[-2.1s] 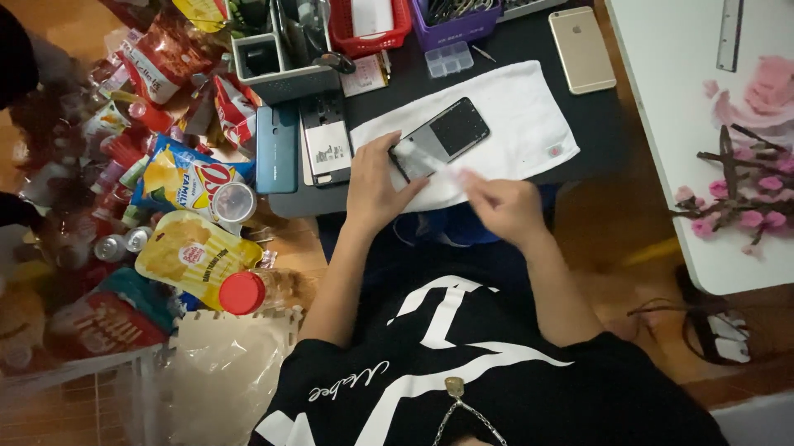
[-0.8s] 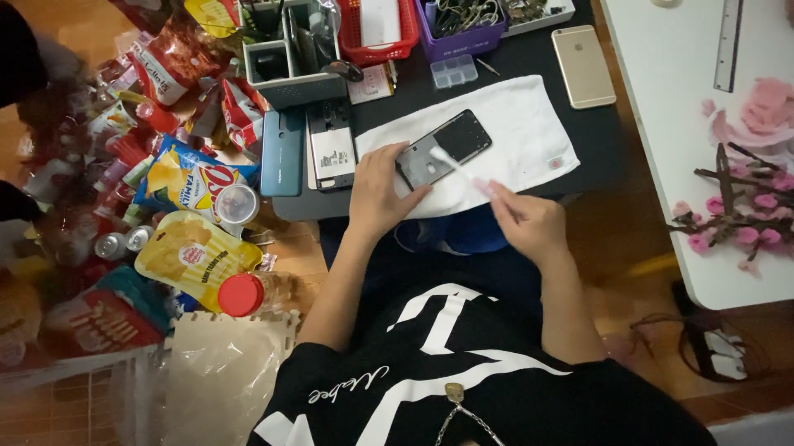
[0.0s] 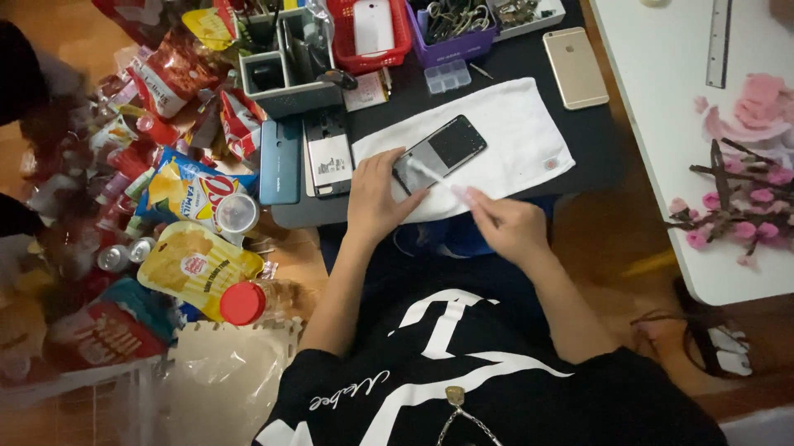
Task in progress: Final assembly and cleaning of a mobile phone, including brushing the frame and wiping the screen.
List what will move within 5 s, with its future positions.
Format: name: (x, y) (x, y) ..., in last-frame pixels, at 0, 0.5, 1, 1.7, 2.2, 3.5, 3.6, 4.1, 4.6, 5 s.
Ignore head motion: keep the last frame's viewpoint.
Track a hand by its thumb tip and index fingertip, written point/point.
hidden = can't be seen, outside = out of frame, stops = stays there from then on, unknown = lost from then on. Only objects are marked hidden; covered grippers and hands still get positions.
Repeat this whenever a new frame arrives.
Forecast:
pink and white toothbrush: (457, 191) (462, 180) (505, 165) (462, 179) (488, 189) (469, 200) (503, 185) (456, 194) (477, 203) (488, 199)
left hand: (424, 191)/(403, 148) (423, 193)/(402, 150) (424, 194)/(408, 152) (404, 151)/(408, 162) stops
right hand: (471, 205)/(467, 197) (468, 195)/(468, 194) (508, 181)/(508, 167) (475, 201)/(472, 186) (493, 205)/(486, 198) (481, 225)/(480, 212) (503, 198)/(500, 188) (470, 219)/(466, 202) (488, 223)/(486, 207) (493, 225)/(488, 224)

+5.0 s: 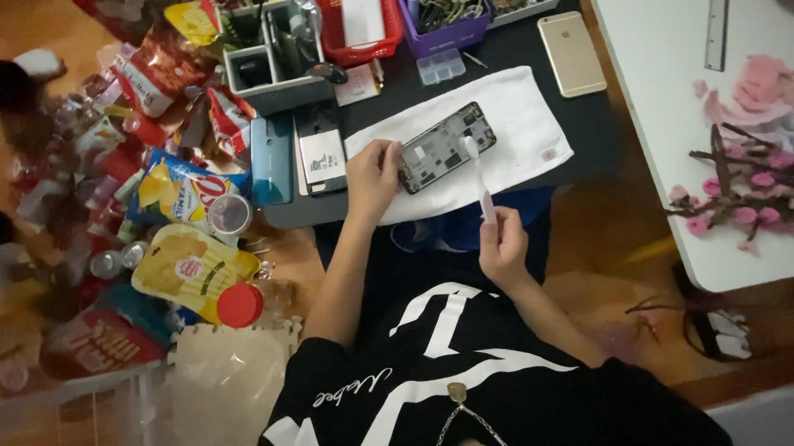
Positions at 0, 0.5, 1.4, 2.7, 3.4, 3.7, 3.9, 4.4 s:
pink and white toothbrush: (484, 193) (533, 104) (526, 107) (513, 112) stops
phone chassis with grey metal plate: (445, 147) (443, 149) (440, 149) (442, 150) (442, 150) (442, 149) (443, 145) (428, 130)
right hand: (489, 220)/(484, 219) (527, 141)/(531, 139) (518, 144)/(528, 142) (513, 143)/(519, 140) stops

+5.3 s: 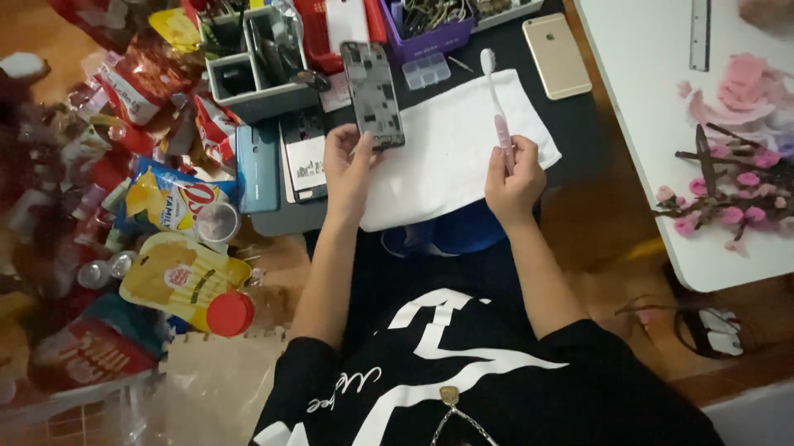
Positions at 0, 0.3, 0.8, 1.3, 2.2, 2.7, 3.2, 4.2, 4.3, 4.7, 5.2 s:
pink and white toothbrush: (499, 109) (499, 111) (499, 112) (498, 112) (494, 113) (496, 113) (493, 117) (469, 186) (435, 214) (522, 185) (564, 1)
phone chassis with grey metal plate: (373, 95) (360, 69) (341, 23) stops
black phone frame with white label: (306, 155) (306, 155) (306, 155) (307, 148) (318, 180) (332, 153) (314, 137) (423, 167) stops
left hand: (367, 135)/(359, 126) (354, 98)/(348, 93) (375, 112)/(350, 93) (342, 181)/(326, 160) (359, 210)/(311, 175) (329, 204)/(325, 159) (309, 175)/(307, 167) (406, 206)/(388, 159) stops
right hand: (503, 147)/(509, 144) (502, 148)/(507, 144) (502, 149)/(509, 145) (501, 150)/(509, 145) (500, 148)/(505, 145) (498, 148)/(505, 144) (498, 150)/(505, 146) (476, 204)/(471, 190) (452, 229)/(445, 218) (523, 191)/(521, 183) (551, 6)/outside

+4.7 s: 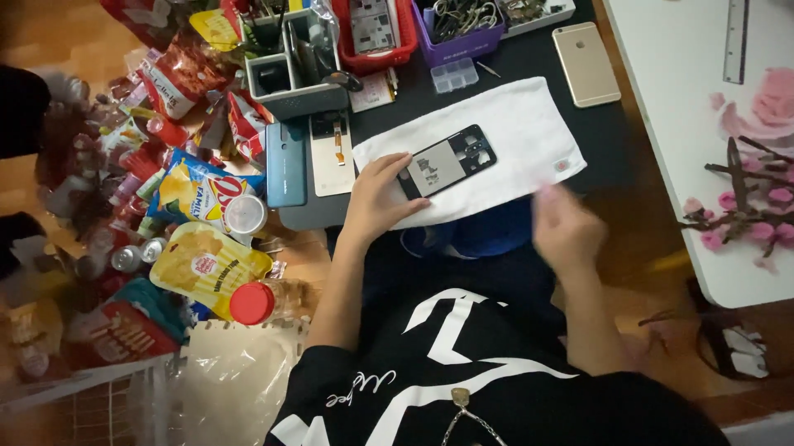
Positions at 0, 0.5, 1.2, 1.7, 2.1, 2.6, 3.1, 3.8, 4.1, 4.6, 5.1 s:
pink and white toothbrush: (541, 188) (592, 8) (539, 18) stops
black-handled paintbrush: (333, 69) (333, 69) (333, 69) (336, 32) (402, 15) (428, 157) (431, 154) (408, 180) (438, 149) (453, 155) (441, 169)
left hand: (425, 204)/(410, 156) (424, 201)/(408, 157) (426, 202)/(409, 157) (425, 201)/(411, 157) (423, 206)/(401, 147) (413, 206)/(398, 195) (413, 204)/(402, 184) (407, 201)/(399, 190) (411, 200)/(402, 184) stops
right hand: (542, 194)/(540, 186) (578, 12)/(587, 4) (382, 91)/(395, 17) (338, 44)/(329, 33) outside (432, 119)/(446, 119) (415, 156)/(409, 134) (409, 183)/(390, 165) (446, 143)/(442, 133) (424, 157)/(424, 159) (447, 174)/(440, 159)

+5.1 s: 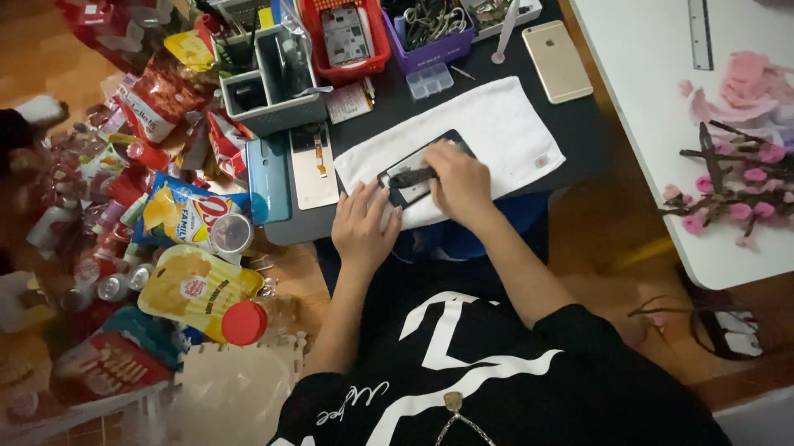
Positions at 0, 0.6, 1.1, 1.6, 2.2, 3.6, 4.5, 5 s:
black phone frame with white label: (426, 167) (424, 167) (422, 167) (421, 170) (411, 160) (415, 168) stops
black-handled paintbrush: (424, 175) (443, 162) (443, 172) (501, 156) (524, 152) (435, 142) (400, 155) (394, 159)
left hand: (397, 204)/(388, 190) (398, 205)/(388, 189) (400, 206)/(387, 189) (408, 207)/(391, 168) (360, 162)/(369, 167) (379, 175)/(383, 182) stops
right hand: (432, 179)/(423, 164) (427, 159)/(424, 157) (414, 168)/(412, 170) (502, 135)/(497, 139) (535, 131)/(525, 134) (428, 127)/(423, 134) (403, 146)/(389, 145) (402, 156)/(384, 151)

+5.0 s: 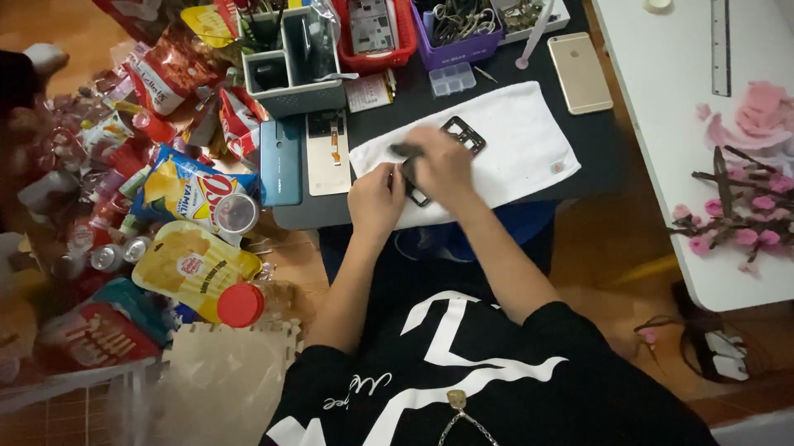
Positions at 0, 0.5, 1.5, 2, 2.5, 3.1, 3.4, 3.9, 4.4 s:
black-handled paintbrush: (412, 152) (398, 161) (395, 173) (417, 169) (409, 161) (424, 183) (418, 186) stops
right hand: (419, 150)/(403, 144) (402, 159)/(392, 152) (409, 169)/(394, 163) (394, 169)/(396, 174) (404, 160)/(405, 156) (404, 173)/(401, 170) (399, 176)/(398, 171) stops

